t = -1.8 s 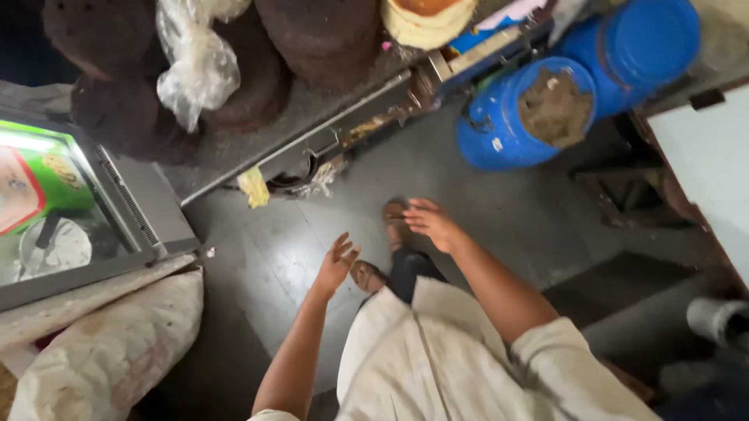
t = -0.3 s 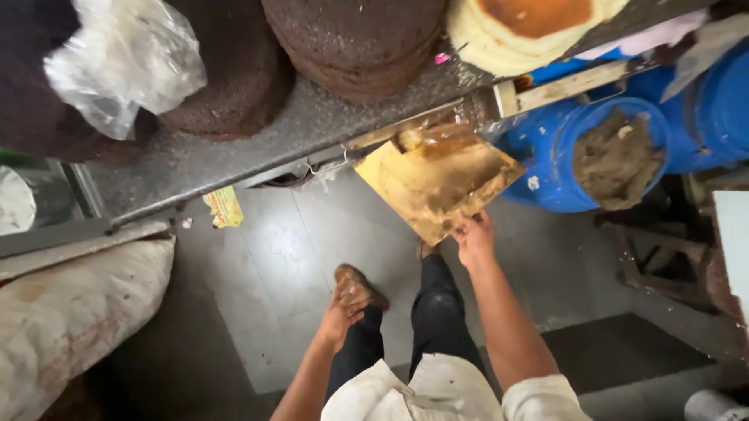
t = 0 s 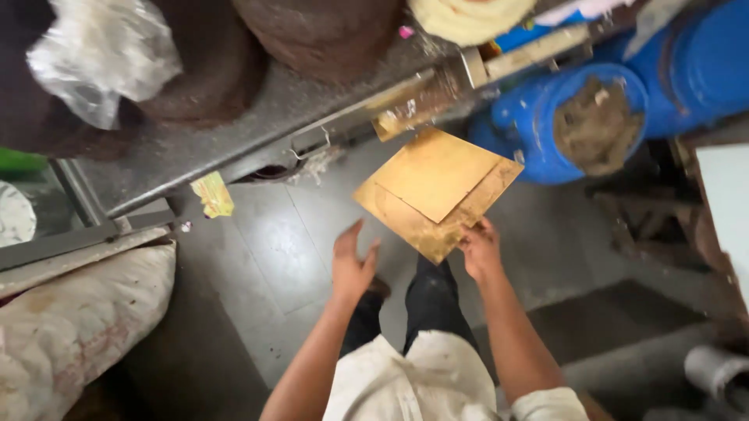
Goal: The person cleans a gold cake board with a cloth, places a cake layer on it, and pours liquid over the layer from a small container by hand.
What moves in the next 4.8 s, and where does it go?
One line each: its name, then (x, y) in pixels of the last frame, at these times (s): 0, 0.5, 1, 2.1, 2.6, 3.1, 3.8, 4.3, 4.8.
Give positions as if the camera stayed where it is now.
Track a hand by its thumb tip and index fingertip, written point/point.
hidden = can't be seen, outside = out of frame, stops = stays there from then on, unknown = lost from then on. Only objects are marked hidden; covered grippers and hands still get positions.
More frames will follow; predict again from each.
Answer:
large square gold cake board: (439, 199) (471, 184) (517, 211) outside outside hidden hidden hidden outside
small gold cake board: (435, 173) (449, 137) (427, 120) hidden hidden hidden hidden hidden hidden
left hand: (376, 243)/(359, 221) (467, 193)/(462, 160) (439, 169)/(407, 140) outside outside unknown
right hand: (462, 223)/(466, 209) (486, 222)/(488, 206) (544, 262)/(543, 244) outside outside outside unknown

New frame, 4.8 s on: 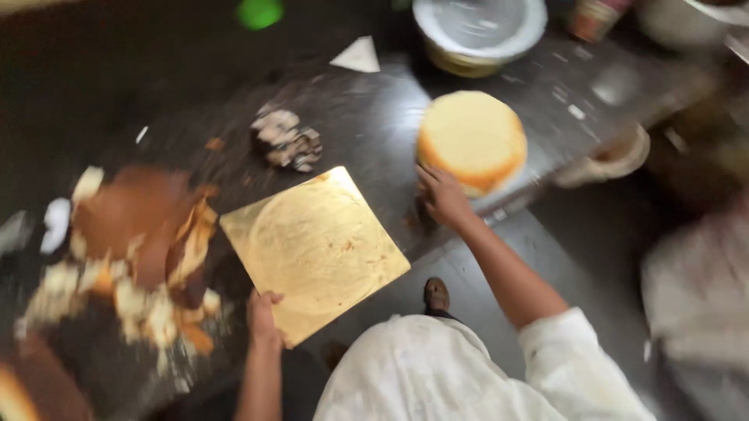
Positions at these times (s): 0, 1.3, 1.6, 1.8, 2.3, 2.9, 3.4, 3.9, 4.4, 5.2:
large square gold cake board: (314, 253) (291, 230) (285, 223) (291, 230) (291, 232) (284, 222) (287, 215) (295, 211) (290, 210) (292, 221)
black and beige patterned cloth: (287, 139) (213, 191) (215, 213) (208, 169) (234, 177) (247, 174) (273, 159) (283, 135) (273, 127) (271, 150)
round sponge layer with browned rim: (472, 143) (469, 126) stops
left hand: (279, 293)/(276, 279) (289, 276)/(267, 271) (282, 271)/(261, 266) (292, 271)/(269, 267) (287, 265)/(264, 257) (282, 258)/(262, 251) (286, 254)/(263, 249) (294, 251)/(268, 247) stops
right hand: (427, 201)/(418, 168) (235, 211)/(230, 195) (254, 231)/(247, 217) (234, 175)/(233, 165) (237, 179)/(256, 177) (269, 196)/(271, 172) (282, 173)/(286, 156) (292, 170)/(298, 161) (283, 163)/(285, 154) (287, 178)/(282, 159)

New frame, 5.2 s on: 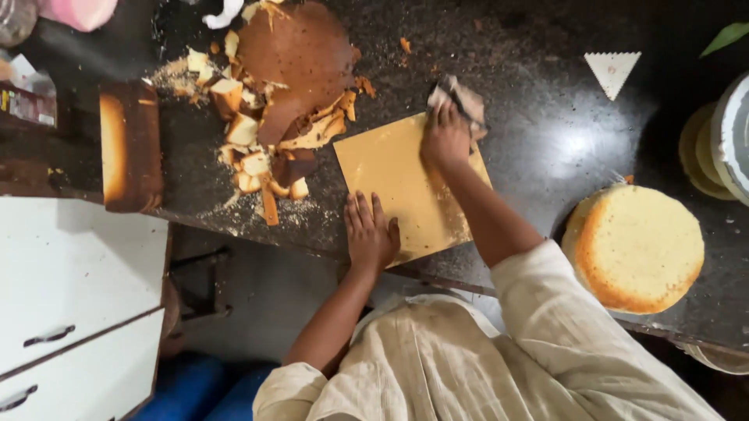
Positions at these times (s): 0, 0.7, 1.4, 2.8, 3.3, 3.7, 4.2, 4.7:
black and beige patterned cloth: (456, 108) (469, 127) (471, 124) (468, 108) (456, 146) (450, 145) (441, 142) (441, 141)
right hand: (430, 133)/(439, 109) (455, 116)/(458, 95) (437, 139)/(458, 110) (435, 124)/(446, 100) (449, 113)/(449, 106) (449, 109)/(450, 104) (436, 104)/(444, 107) (432, 108)/(441, 103)

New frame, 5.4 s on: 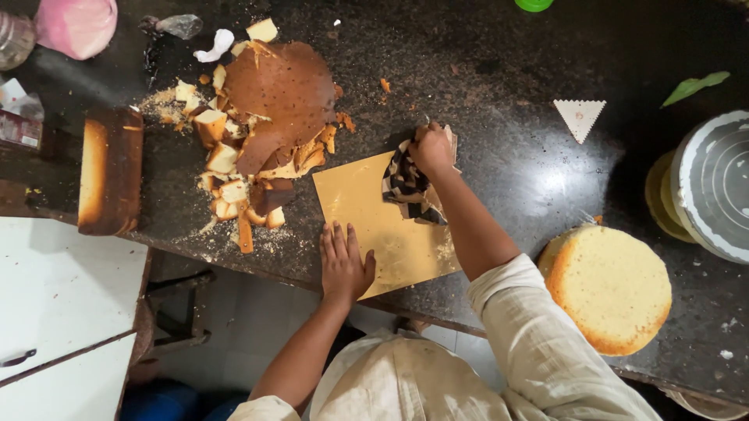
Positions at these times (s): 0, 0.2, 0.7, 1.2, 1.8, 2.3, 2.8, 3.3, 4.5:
large square gold cake board: (389, 222) (387, 220) (386, 215) (388, 221) (389, 222) (384, 225) (381, 233) (372, 233) (383, 214)
black and beige patterned cloth: (415, 178) (411, 177) (449, 154) (425, 166) (430, 163) (357, 194) (373, 198) (379, 185) (334, 198)
left hand: (369, 251)/(346, 225) (367, 251)/(344, 224) (366, 251)/(343, 224) (366, 252)/(344, 226) (365, 253)/(342, 227) (360, 258)/(338, 232) (356, 263)/(337, 237) (350, 266)/(330, 240) (349, 292)/(343, 271)
right hand: (412, 145)/(416, 140) (417, 140)/(416, 135) (469, 132)/(474, 126) (416, 145)/(418, 143) (429, 141)/(436, 138) (376, 170)/(381, 168) (356, 197)/(369, 185) (367, 194)/(373, 186) (323, 212)/(333, 194)

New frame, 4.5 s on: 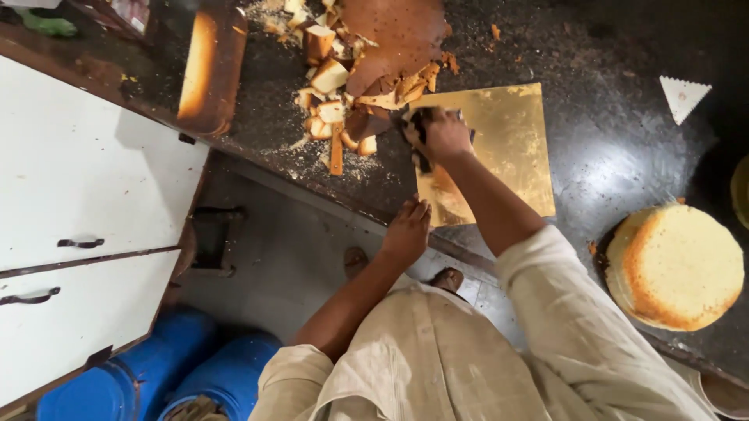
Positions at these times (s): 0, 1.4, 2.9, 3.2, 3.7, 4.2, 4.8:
large square gold cake board: (482, 154) (492, 148) (485, 140) (484, 145) (525, 159) (593, 192) outside
black and beige patterned cloth: (428, 133) (416, 144) (419, 203) (500, 171) (554, 122) (615, 47) (615, 47)
left hand: (429, 227)/(427, 205) (431, 229)/(431, 224) (424, 231)/(424, 226) (427, 233)/(426, 226) (447, 233)/(442, 232) (489, 227)/(461, 201) (650, 228)/(640, 202)
right hand: (416, 145)/(427, 129) (405, 154)/(422, 136) (440, 220)/(442, 213) (490, 181)/(502, 178) (578, 117)/(600, 108) (568, 186)/(562, 171) outside/(748, 314)

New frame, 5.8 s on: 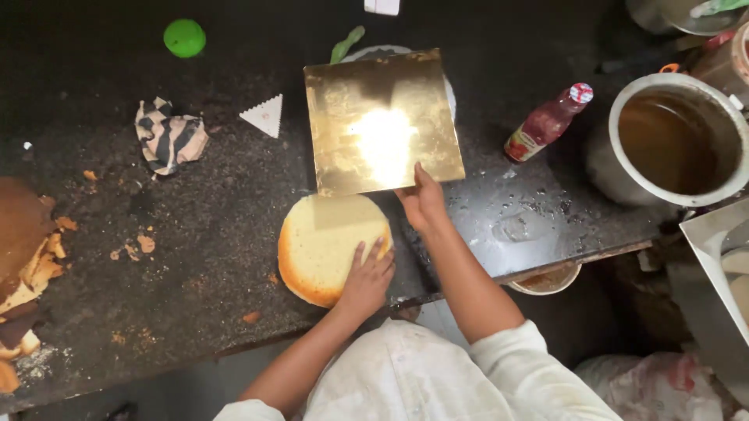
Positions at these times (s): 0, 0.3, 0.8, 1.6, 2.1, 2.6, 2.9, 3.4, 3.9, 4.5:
large square gold cake board: (384, 122) (385, 124) (409, 233) (322, 258) stops
round sponge layer with browned rim: (335, 249) (236, 230) (230, 249) (176, 228) (188, 241) (106, 318) (106, 328) (106, 328) hidden hidden
pale round sponge layer: hidden hidden hidden hidden hidden (214, 244) (202, 256) (140, 284) (113, 321) (109, 344)
pale round sponge layer: hidden hidden hidden hidden hidden hidden hidden outside outside (63, 323)
round metal cake turntable: (380, 54) (437, 86) (465, 194) hidden hidden hidden hidden hidden hidden hidden
left hand: (381, 280)/(390, 263) (297, 262)/(302, 235) (370, 262)/(346, 241) (130, 263)/(133, 264) (143, 277)/(144, 273) (80, 336)/(42, 348) (172, 277)/(182, 278) (129, 326)/(124, 321) (145, 365)/(140, 372) (216, 292)/(221, 293)
right hand: (418, 165)/(408, 162) (437, 146)/(423, 141) (467, 255)/(452, 250) (262, 285)/(256, 267) (215, 209)/(224, 196) (247, 213)/(257, 190) (234, 221)/(242, 210) (162, 255)/(160, 237) (149, 261)/(144, 240) (212, 245)/(207, 223)

